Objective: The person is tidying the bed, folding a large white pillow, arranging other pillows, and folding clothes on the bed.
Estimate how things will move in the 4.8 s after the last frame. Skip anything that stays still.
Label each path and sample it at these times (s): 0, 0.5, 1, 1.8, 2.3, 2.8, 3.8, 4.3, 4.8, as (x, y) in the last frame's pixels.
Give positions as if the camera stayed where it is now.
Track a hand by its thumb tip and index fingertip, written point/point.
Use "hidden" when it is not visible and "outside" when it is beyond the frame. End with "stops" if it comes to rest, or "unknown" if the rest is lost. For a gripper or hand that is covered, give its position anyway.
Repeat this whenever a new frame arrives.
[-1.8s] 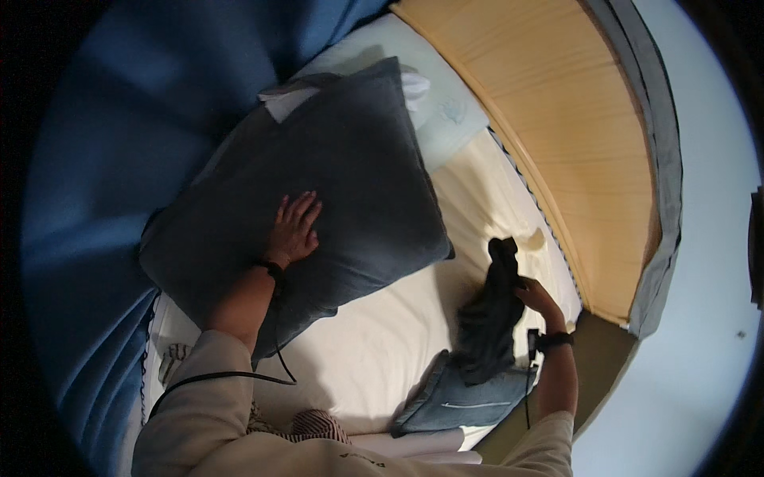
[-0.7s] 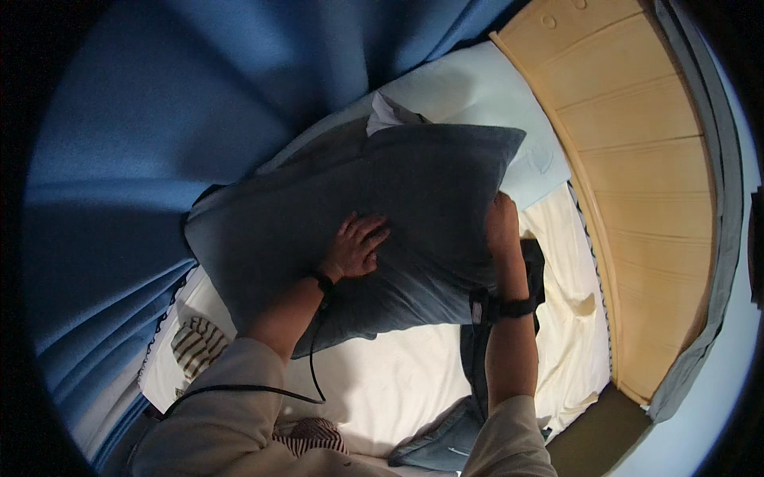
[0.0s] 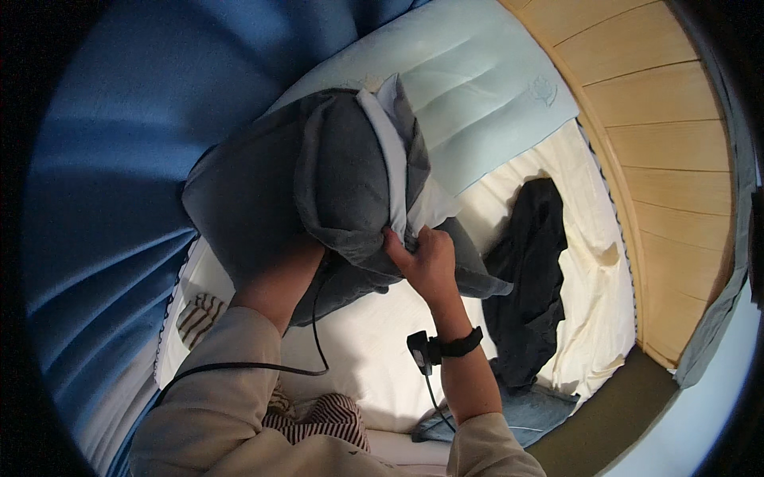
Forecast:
plain dark gray pillow: (304, 197) (308, 187) (317, 213) (304, 203) (294, 310) (341, 190) (395, 66) (374, 98) (336, 86)
gray and white garment: (403, 161) (402, 197) (435, 243) (434, 236) (486, 341) (505, 376) stops
left hand: (368, 202)/(374, 178) (360, 215)/(366, 190) (335, 257)/(337, 231) (320, 267)/(322, 241) (278, 381)/(287, 365) (334, 256)/(341, 234) (412, 91)/(432, 69) (436, 155)/(496, 139) (341, 224)/(354, 200)
right hand: (385, 237)/(413, 251) (391, 248)/(401, 248) (463, 265)/(463, 254) (448, 261)/(435, 265) (486, 403)/(490, 398) (438, 357)/(436, 363) (433, 326)/(434, 323) (433, 330)/(436, 322) (427, 332)/(426, 325)

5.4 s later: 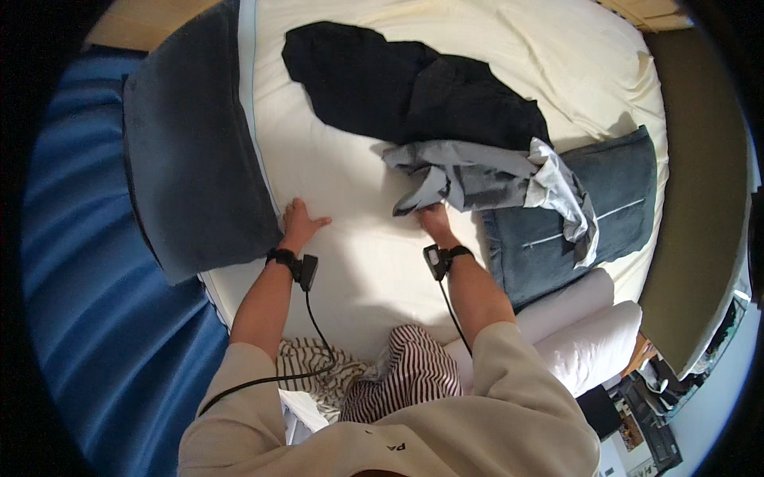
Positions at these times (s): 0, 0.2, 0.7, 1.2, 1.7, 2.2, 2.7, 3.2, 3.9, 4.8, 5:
black garment: (412, 89) (412, 89) (412, 89) (412, 89) (412, 89) (412, 89) (412, 89) (412, 89) (412, 89) (411, 158) (418, 268)
gray and white garment: (501, 179) (501, 179) (501, 179) (501, 179) (501, 179) (501, 179) (501, 179) (501, 179) (498, 160) (512, 222) (507, 271)
left hand: (329, 221)/(304, 207) (334, 219)/(306, 200) (333, 217)/(304, 198) (330, 236)/(316, 232) (339, 282)/(333, 280) (340, 280)/(334, 277) (335, 278)/(327, 273) (332, 278)/(325, 273) (342, 283)/(335, 278) (338, 282)/(330, 278) (337, 279)/(329, 274)
right hand: (417, 207)/(415, 205) (421, 207)/(420, 202) (420, 204)/(421, 200) (422, 201)/(424, 205) (429, 193)/(434, 203) (433, 189)/(440, 200) (428, 269)/(430, 279) (424, 297)/(427, 311) (456, 176)/(465, 147) (442, 250)/(452, 237) (442, 336)/(446, 327)

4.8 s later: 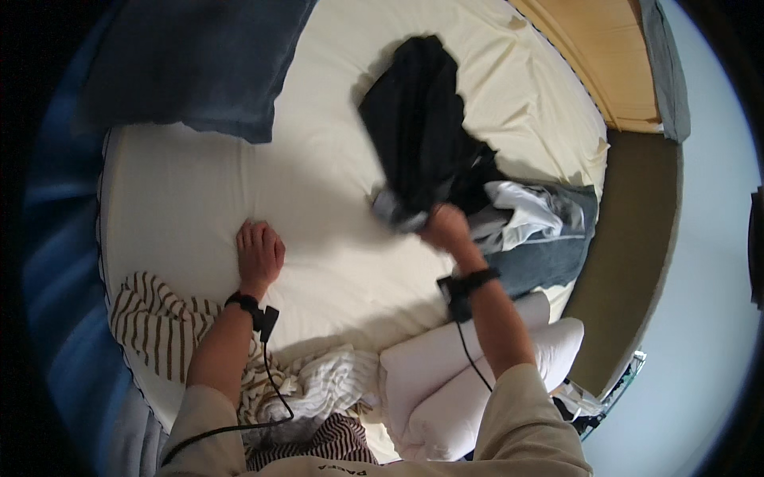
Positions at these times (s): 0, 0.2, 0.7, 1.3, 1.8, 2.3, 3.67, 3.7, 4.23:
black garment: (420, 125) (371, 253) (352, 254) (352, 251) (348, 250) (314, 324) outside stops
gray and white garment: (495, 217) (466, 273) (447, 270) (445, 261) (435, 262) (380, 328) outside outside outside
bundle of striped clothes: (281, 382) (281, 382) (281, 382) (281, 382) (281, 382) (281, 382) (354, 460) (355, 462) outside
left hand: (273, 241)/(267, 232) (275, 235)/(268, 225) (276, 230)/(270, 221) (273, 227)/(266, 221) (270, 221)/(264, 215) (240, 327)/(240, 297) outside outside outside
right hand: (415, 232)/(428, 220) (383, 342)/(386, 333) (367, 347)/(370, 340) (360, 341)/(361, 337) (358, 329)/(358, 326) (326, 395)/(331, 385) outside outside outside

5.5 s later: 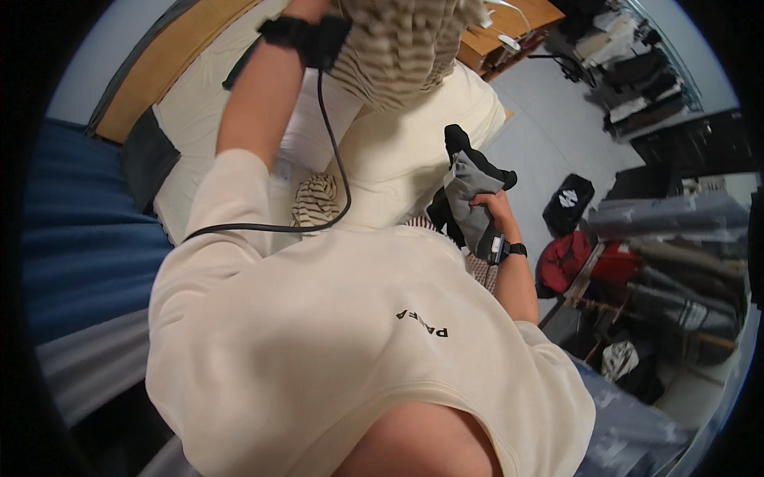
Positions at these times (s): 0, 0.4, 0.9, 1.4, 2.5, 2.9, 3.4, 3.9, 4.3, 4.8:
black garment: (477, 161) (457, 92) (434, 72) (429, 81) stops
gray and white garment: (468, 200) (454, 128) (417, 112) (407, 112) stops
bundle of striped clothes: (400, 48) (389, 79) stops
small brown-striped cream garment: (315, 203) (315, 203) (315, 203) (315, 203) (323, 206) (355, 207) (378, 174) (378, 158) stops
left hand: outside (343, 141)/(332, 139) (316, 272)/(313, 277) (316, 284)/(314, 286) (315, 275)/(315, 276) (301, 251)/(301, 251) (289, 240)/(290, 240) (271, 293)/(276, 293) (265, 313)/(267, 313) (227, 241)/(230, 241)
right hand: (475, 200)/(476, 187) (455, 117)/(455, 111) (369, 124)/(370, 107) (388, 205)/(391, 192) (324, 221)/(320, 210) (378, 184)/(375, 185) (374, 164)/(375, 155) (391, 224)/(385, 218) (350, 206)/(357, 203) (330, 124)/(346, 126)

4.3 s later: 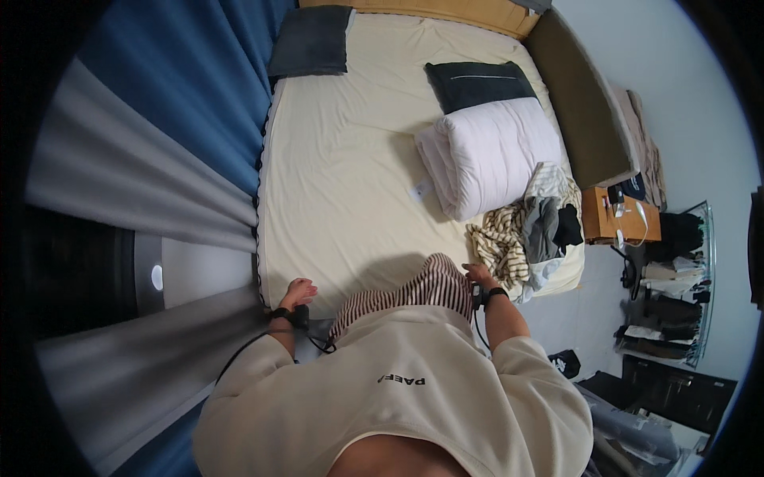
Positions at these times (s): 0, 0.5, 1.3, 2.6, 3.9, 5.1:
large white folded quilt: (489, 155) (489, 155) (498, 153) (491, 162) (478, 160) (333, 116)
left hand: (311, 280)/(311, 281) (350, 196)/(347, 197) (475, 148)/(458, 123) (455, 153)/(447, 130) (452, 153)/(436, 146) (316, 151)/(314, 148)
right hand: (463, 267)/(464, 267) (494, 194)/(496, 202) (478, 180)/(497, 197) (482, 179)/(499, 194) (490, 216)/(497, 215) (440, 209)/(436, 212)

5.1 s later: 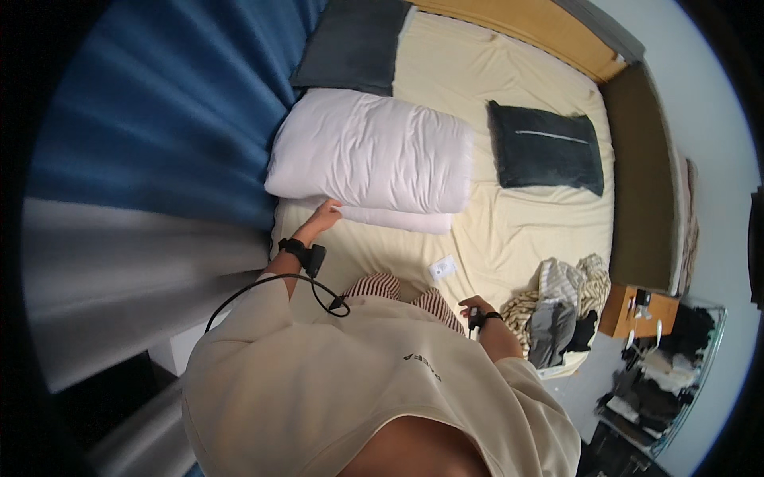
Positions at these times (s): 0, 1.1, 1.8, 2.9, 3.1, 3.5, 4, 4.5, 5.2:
large white folded quilt: (372, 157) (372, 157) (385, 166) (388, 173) (387, 173) (371, 165) (323, 156) (325, 162) (325, 164)
left hand: (344, 214)/(344, 205) (283, 209)/(276, 193) (293, 194)/(290, 186) (345, 109)/(329, 93) (339, 115)/(328, 110) (280, 148)/(279, 143) (278, 236)/(274, 226) (290, 135)/(286, 116) (312, 131)/(312, 112)
right hand: (469, 297)/(465, 296) (460, 219)/(469, 217) (451, 228)/(462, 226) (423, 221)/(418, 220) (423, 223)/(414, 219) (438, 202)/(432, 200) (363, 167)/(386, 163) (364, 235)/(374, 213) (372, 241)/(378, 229)

